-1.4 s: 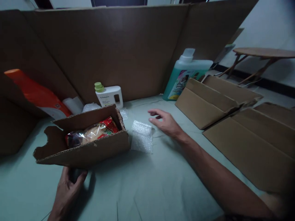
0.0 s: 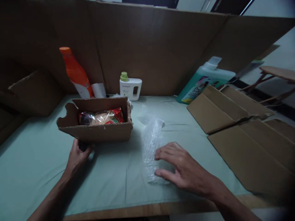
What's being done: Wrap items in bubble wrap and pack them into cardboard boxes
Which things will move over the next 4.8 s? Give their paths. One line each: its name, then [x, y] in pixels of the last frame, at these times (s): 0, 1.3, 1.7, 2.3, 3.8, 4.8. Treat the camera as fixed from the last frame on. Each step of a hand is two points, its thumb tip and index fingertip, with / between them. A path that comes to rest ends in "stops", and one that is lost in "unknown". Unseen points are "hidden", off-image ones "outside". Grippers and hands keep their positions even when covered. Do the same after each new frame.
cardboard box with clear cracker packet: [97, 122] [116, 107] stops
long bubble wrap strip: [151, 150] [153, 159] [155, 158] [129, 162] [116, 187] [115, 163]
left hand: [93, 143]/[86, 136] [137, 167]/[138, 149] [146, 172]/[144, 153] [102, 154]/[105, 140] [111, 139]/[118, 129] [113, 198]/[112, 178]
right hand: [157, 158]/[156, 155] [157, 138]/[157, 133] [170, 147]/[171, 147] [168, 166]/[165, 162] outside [125, 189]/[119, 189]

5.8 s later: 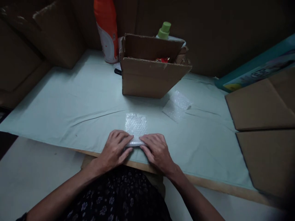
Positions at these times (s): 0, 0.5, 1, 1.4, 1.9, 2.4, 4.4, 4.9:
cardboard box with clear cracker packet: [151, 68] [151, 68] [151, 68] [155, 67] [158, 67] [156, 62] [272, 103] [251, 98]
long bubble wrap strip: [136, 131] [136, 129] [151, 137] [209, 81] [187, 74] [170, 69] hidden hidden
left hand: [131, 146]/[136, 136] [125, 135]/[120, 121] [137, 118]/[135, 93] [134, 76]/[138, 76] [135, 81]/[139, 79] [132, 80]/[139, 67] unknown
right hand: [142, 145]/[137, 139] [142, 135]/[138, 130] [155, 139]/[153, 138] [213, 85]/[214, 77] unknown

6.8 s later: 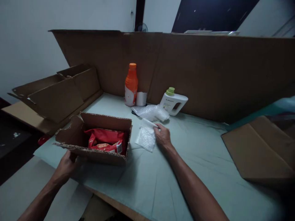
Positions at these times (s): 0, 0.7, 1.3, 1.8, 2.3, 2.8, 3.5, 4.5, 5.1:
small bubble wrap piece: [147, 136] [172, 129] stops
cardboard box with red snack bag: [97, 140] [132, 150] [133, 146] [142, 122] stops
wide bubble wrap sheet: [147, 112] [154, 111] [190, 147] [190, 147] [181, 168] [158, 198] [150, 210] [149, 191] [147, 184]
left hand: [88, 154]/[82, 150] [113, 161]/[108, 165] [115, 161]/[109, 161] [125, 137]/[120, 129] [150, 185]/[150, 176] [141, 182]/[133, 161] [137, 196]/[133, 172] [141, 190]/[142, 168] [128, 156]/[127, 153]
right hand: [155, 127]/[152, 125] [162, 107]/[162, 106] [161, 175]/[163, 149] [172, 141]/[177, 129] [186, 173]/[182, 167] outside/[151, 220] [167, 192]/[167, 168] [168, 182]/[168, 168] [167, 166]/[167, 158]

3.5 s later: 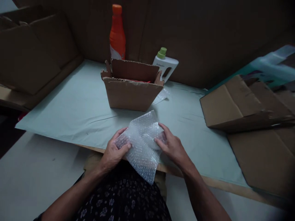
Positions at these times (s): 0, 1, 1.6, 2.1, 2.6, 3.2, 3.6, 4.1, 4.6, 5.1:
wide bubble wrap sheet: [142, 145] [141, 139] [139, 133] [137, 143] [137, 143] [132, 139] [132, 135] [132, 132] [135, 140] [135, 136]
left hand: [131, 142]/[127, 129] [135, 142]/[135, 127] [121, 118]/[120, 117] [113, 137]/[118, 140] [123, 140]/[126, 140] [122, 149]/[121, 135] [122, 152]/[124, 146] [123, 140]/[124, 132] [125, 147]/[130, 138] [125, 138]/[120, 128]
right hand: [155, 139]/[157, 123] [156, 135]/[157, 126] [157, 122]/[157, 117] [159, 149]/[150, 149] [150, 145]/[147, 142] [140, 118]/[135, 112] [135, 165]/[131, 147] [139, 145]/[137, 136] [138, 148]/[134, 143] [138, 141]/[135, 136]

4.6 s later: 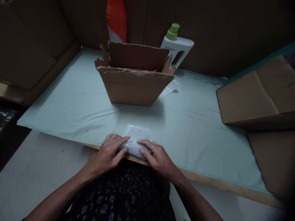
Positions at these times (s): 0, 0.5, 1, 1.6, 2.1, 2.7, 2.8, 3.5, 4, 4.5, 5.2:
cardboard box with red snack bag: [135, 76] [135, 76] [135, 76] [135, 76] [136, 73] [135, 67] [134, 67] [136, 77] [144, 95] [215, 136] outside
wide bubble wrap sheet: [136, 141] [137, 136] [142, 150] [186, 81] [117, 78] [118, 81] [118, 82] [116, 78] [116, 78] [116, 78] hidden
left hand: [126, 147]/[131, 137] [126, 138]/[121, 125] [137, 156]/[142, 149] [116, 95]/[115, 71] [109, 90]/[116, 83] [109, 87]/[116, 81] [109, 87]/[116, 81] [116, 92]/[110, 80] [124, 110]/[119, 103] [163, 138]/[162, 133] [241, 172]/[248, 148]
right hand: [141, 148]/[136, 142] [140, 141]/[137, 135] [141, 155]/[138, 134] [177, 85]/[178, 71] [119, 74]/[113, 72] [119, 81]/[118, 81] [120, 80]/[121, 82] [153, 96]/[159, 85] [161, 120]/[162, 118] [214, 163]/[211, 159] [252, 199]/[274, 201]

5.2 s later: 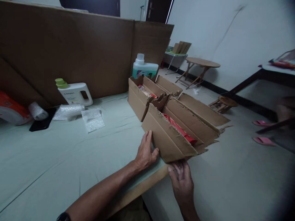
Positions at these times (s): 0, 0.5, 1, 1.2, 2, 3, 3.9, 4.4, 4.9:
small bubble wrap piece: [93, 120] [93, 120] [82, 112] [71, 115] [66, 118] [93, 107] hidden hidden hidden
cardboard box with red snack bag: [177, 132] [130, 124] [130, 124] [130, 124] [130, 124] [130, 124] [130, 124] hidden hidden
curled bubble wrap piece: [69, 112] [69, 112] [69, 112] [69, 112] [69, 112] [59, 110] [26, 121] outside outside
left hand: [157, 151]/[151, 131] [142, 188]/[145, 167] [75, 215]/[84, 193] outside unknown
right hand: [169, 166]/[179, 154] [153, 169]/[151, 163] [79, 126]/[83, 120] [62, 132]/[64, 126] [67, 132]/[65, 130] [61, 109]/[64, 106] [14, 107]/[24, 104] outside outside

